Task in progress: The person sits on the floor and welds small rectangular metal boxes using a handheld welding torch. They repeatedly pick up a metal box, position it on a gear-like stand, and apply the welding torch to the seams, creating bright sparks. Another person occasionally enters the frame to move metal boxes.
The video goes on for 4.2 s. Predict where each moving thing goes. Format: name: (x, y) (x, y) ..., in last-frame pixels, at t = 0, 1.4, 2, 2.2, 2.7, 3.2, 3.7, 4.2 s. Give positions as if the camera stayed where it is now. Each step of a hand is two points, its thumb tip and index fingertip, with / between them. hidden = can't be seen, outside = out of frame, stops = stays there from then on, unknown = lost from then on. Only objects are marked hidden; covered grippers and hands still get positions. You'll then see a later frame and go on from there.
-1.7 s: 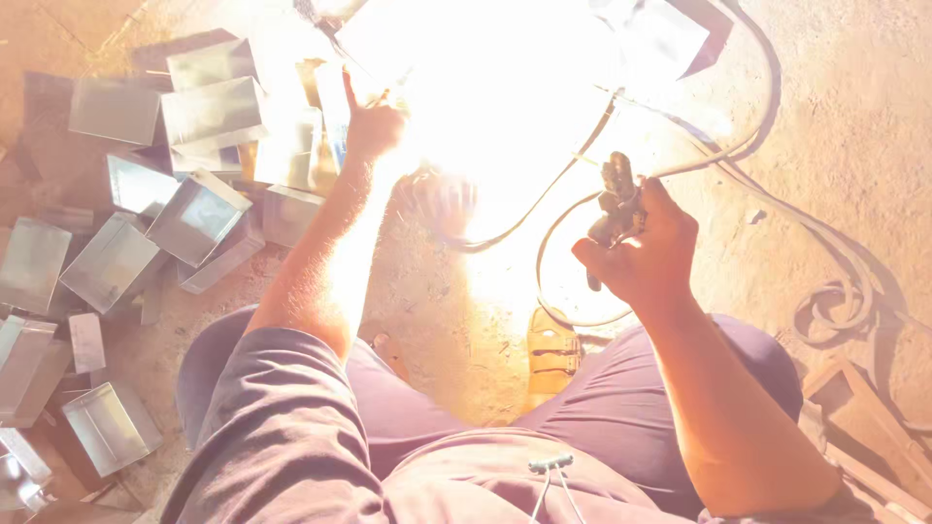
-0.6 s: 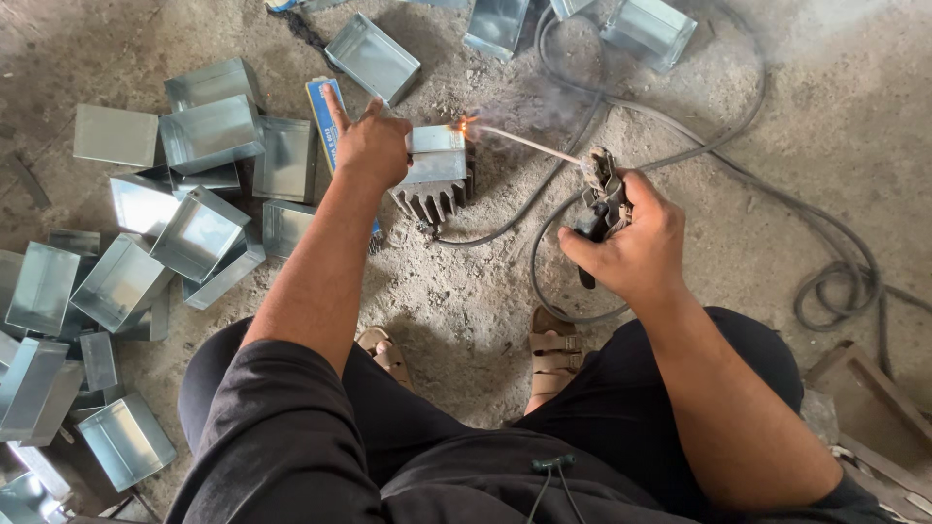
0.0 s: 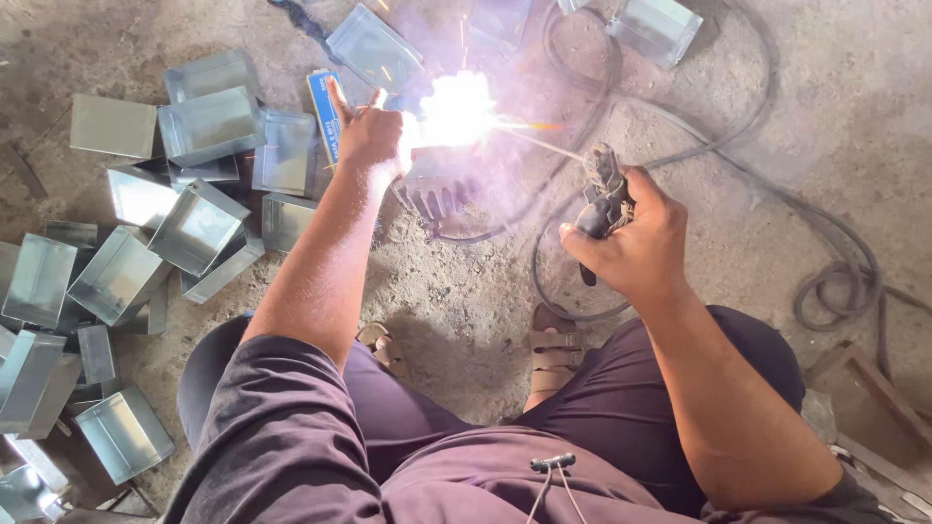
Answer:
welding electrode holder with rod: (601, 204) (736, 168) (638, 159) (594, 168) (580, 184) (583, 193) (601, 201) (617, 234)
small rectangular metal box: (434, 151) (563, 6) outside stops
small rectangular metal box: (290, 221) (290, 221) (290, 221) (287, 269) (295, 271) (305, 277) (310, 249) (406, 195)
left hand: (400, 151)/(398, 137) (506, 93)/(514, 53) (305, 241)/(289, 241) (295, 244)/(289, 256) (306, 248)/(323, 262) (319, 283)/(322, 293) (316, 247)/(299, 248) (384, 183)/(403, 151)
right hand: (569, 221)/(594, 190) (693, 154)/(749, 139) (627, 156)/(639, 117) (573, 180)/(590, 141) (559, 192)/(571, 153) (562, 203)/(574, 159) (573, 200)/(595, 183) (573, 238)/(603, 227)

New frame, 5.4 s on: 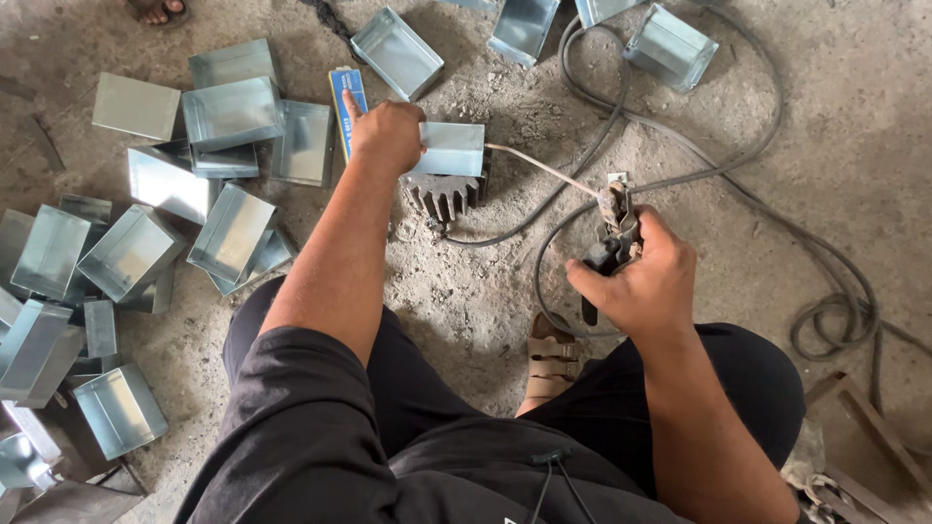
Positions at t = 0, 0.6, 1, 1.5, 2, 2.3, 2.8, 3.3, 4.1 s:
welding electrode holder with rod: (613, 237) (607, 235) (607, 234) (609, 233) (634, 232) (634, 238) (629, 240) (608, 232) (607, 231)
left hand: (419, 149)/(421, 128) (419, 147)/(422, 126) (416, 144)/(418, 125) (407, 135)/(404, 114) (416, 130)/(414, 76) (426, 190)/(429, 189) (424, 162)/(426, 130) (426, 152)/(433, 124) (418, 143)/(419, 128)
right hand: (577, 258)/(609, 241) (570, 254)/(606, 238) (570, 254)/(602, 238) (571, 249)/(601, 229) (583, 243)/(622, 230) (587, 249)/(621, 222) (584, 249)/(621, 228) (570, 244)/(608, 223) (568, 247)/(599, 230)

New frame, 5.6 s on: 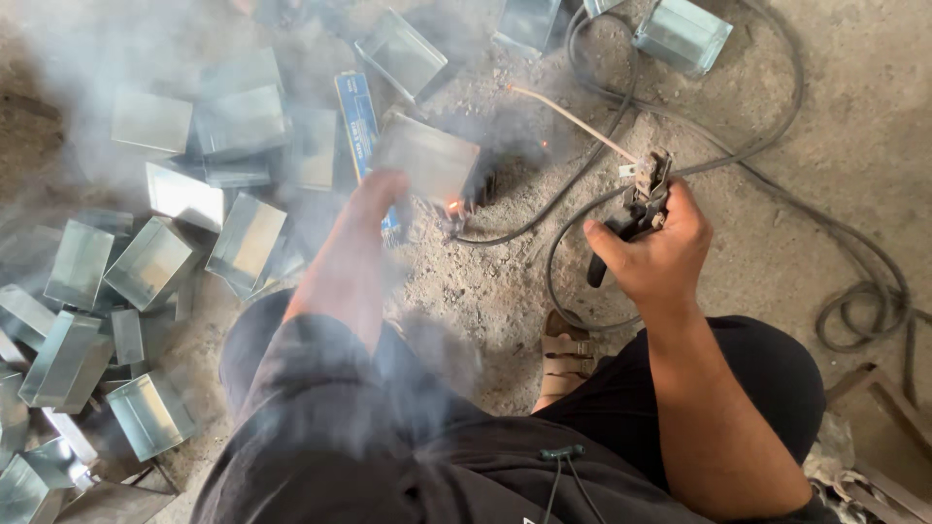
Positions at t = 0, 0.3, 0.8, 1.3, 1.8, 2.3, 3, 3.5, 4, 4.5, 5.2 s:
welding electrode holder with rod: (641, 208) (647, 204) (639, 214) (623, 222) (622, 221) (620, 216) (652, 208) (651, 207) (630, 212) (628, 208) (646, 205)
small rectangular metal box: (428, 157) (450, 124) (450, 141) (451, 139) (454, 135) (452, 130) (442, 101) (455, 140) (463, 140) stops
left hand: (397, 176)/(390, 178) (414, 135)/(410, 134) (424, 142)/(444, 110) (426, 138)/(437, 112) (428, 135)/(436, 111) (418, 126)/(420, 123) (438, 143)/(443, 106) (434, 158)/(438, 114) (429, 126)/(444, 120) (429, 122)/(440, 115) (432, 127)/(437, 120)
right hand: (593, 220)/(632, 197) (596, 219)/(633, 187) (594, 232)/(631, 215) (582, 244)/(621, 227) (582, 240)/(619, 222) (586, 238)/(617, 222) (601, 225)/(639, 197) (602, 222)/(641, 204) (588, 231)/(626, 204) (589, 226)/(621, 211) (598, 210)/(635, 191)

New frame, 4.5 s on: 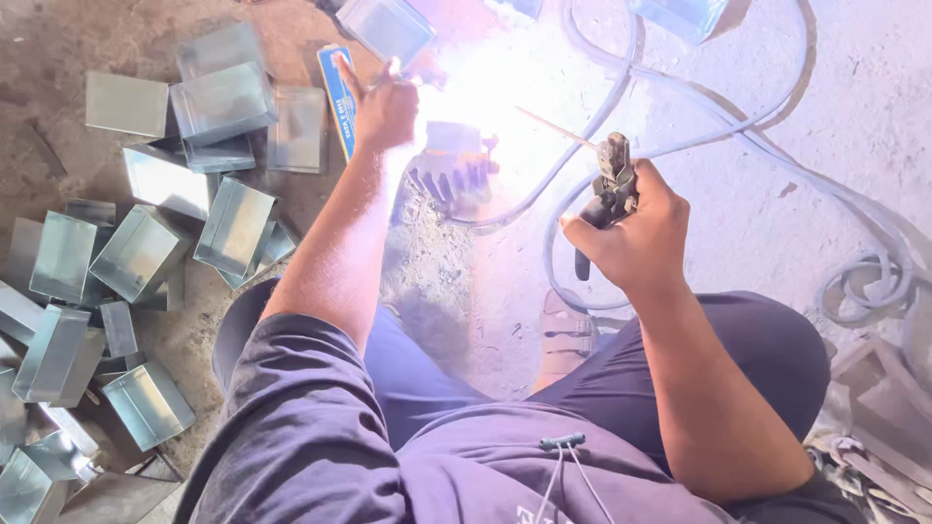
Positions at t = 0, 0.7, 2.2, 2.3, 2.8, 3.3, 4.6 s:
welding electrode holder with rod: (610, 194) (628, 190) (740, 168) (725, 169) (623, 173) (615, 172) (617, 201)
small rectangular metal box: (447, 127) (445, 128) outside stops
small rectangular metal box: hidden hidden (306, 296) (306, 296) (305, 318) (306, 319) (410, 195)
left hand: (409, 112)/(419, 105) (412, 118)/(416, 110) (423, 133)/(414, 109) (362, 161)/(343, 157) (331, 249)/(330, 251) (345, 267)/(344, 269) (386, 171)/(387, 150)
right hand: (572, 214)/(603, 197) (580, 197)/(616, 176) (707, 157)/(751, 138) (693, 160)/(741, 137) (608, 176)/(639, 142) (574, 184)/(614, 149) (569, 211)/(611, 185)

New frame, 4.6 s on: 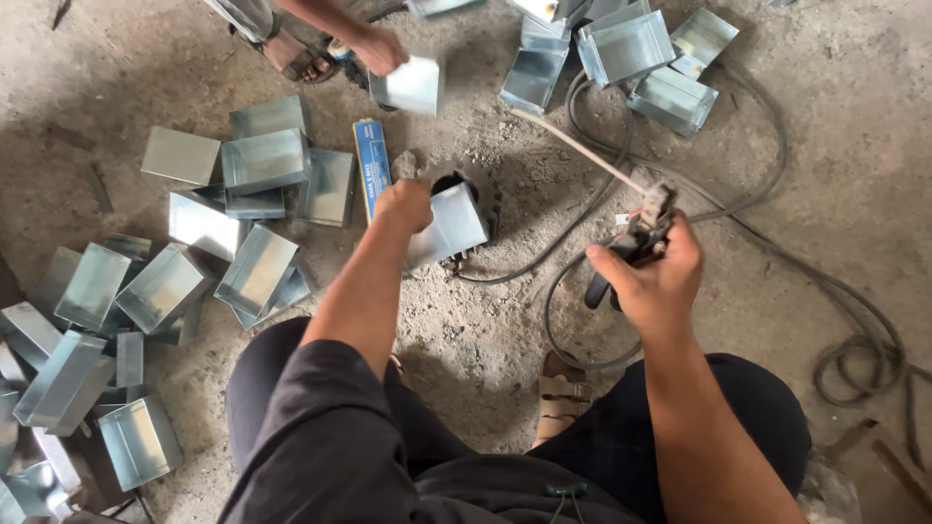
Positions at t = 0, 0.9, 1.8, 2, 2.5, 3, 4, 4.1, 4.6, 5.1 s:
welding electrode holder with rod: (638, 240) (621, 244) (613, 239) (615, 238) (614, 236) (639, 227) (626, 234) (622, 235) stops
small rectangular metal box: (444, 226) (469, 173) (469, 168) (471, 168) (466, 167) (468, 166) (477, 180) stops
left hand: (421, 205)/(423, 188) (453, 175)/(462, 148) (445, 172)/(450, 149) (439, 169)/(444, 152) (435, 163)/(435, 156) (443, 166)/(438, 129) (443, 178)/(457, 163) (443, 178)/(458, 172) (435, 174)/(458, 173) (436, 169)/(458, 171)
right hand: (595, 246)/(633, 226) (583, 259)/(618, 242) (580, 252)/(610, 237) (581, 252)/(611, 242) (584, 251)/(607, 237) (596, 243)/(629, 226) (589, 246)/(624, 238) (587, 246)/(622, 237) (580, 252)/(616, 231) (580, 252)/(613, 232)

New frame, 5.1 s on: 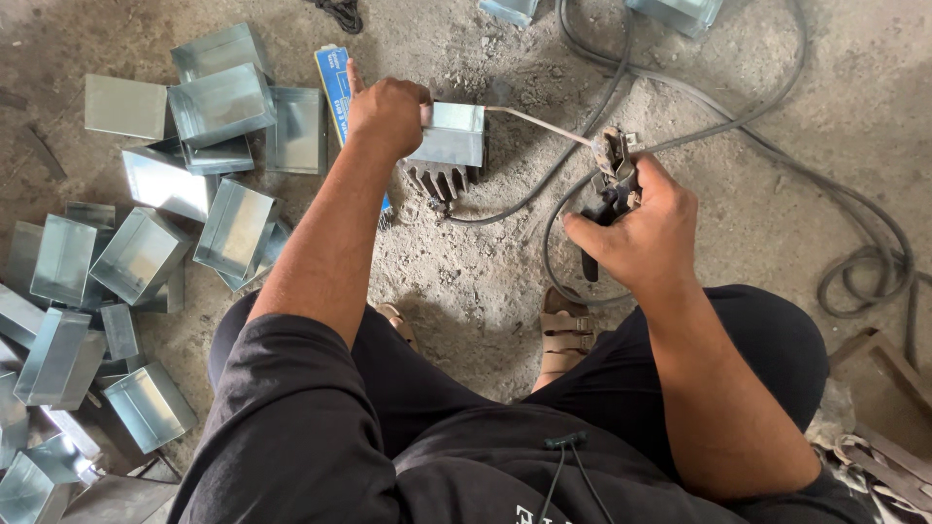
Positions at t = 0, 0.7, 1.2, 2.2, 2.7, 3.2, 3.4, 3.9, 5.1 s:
welding electrode holder with rod: (613, 189) (624, 182) (629, 177) (645, 182) (637, 190) (625, 192) (625, 192) (629, 191) (649, 189)
small rectangular metal box: (447, 135) (441, 137) (416, 120) (432, 120) (443, 131) (445, 126) (448, 124) (450, 120) (428, 88)
left hand: (405, 120)/(430, 120) (407, 122)/(425, 111) (395, 148)/(418, 124) (406, 112)/(406, 98) (421, 139)/(422, 121) (419, 127)/(420, 113) (422, 127)/(420, 111) (422, 127)/(416, 102) (446, 166)/(432, 110)
right hand: (572, 211)/(609, 184) (583, 200)/(624, 184) (582, 200)/(622, 186) (597, 203)/(633, 185) (594, 214)/(636, 196) (586, 218)/(626, 200) (584, 218)/(623, 198) (596, 216)/(625, 201) (603, 209)/(644, 194)

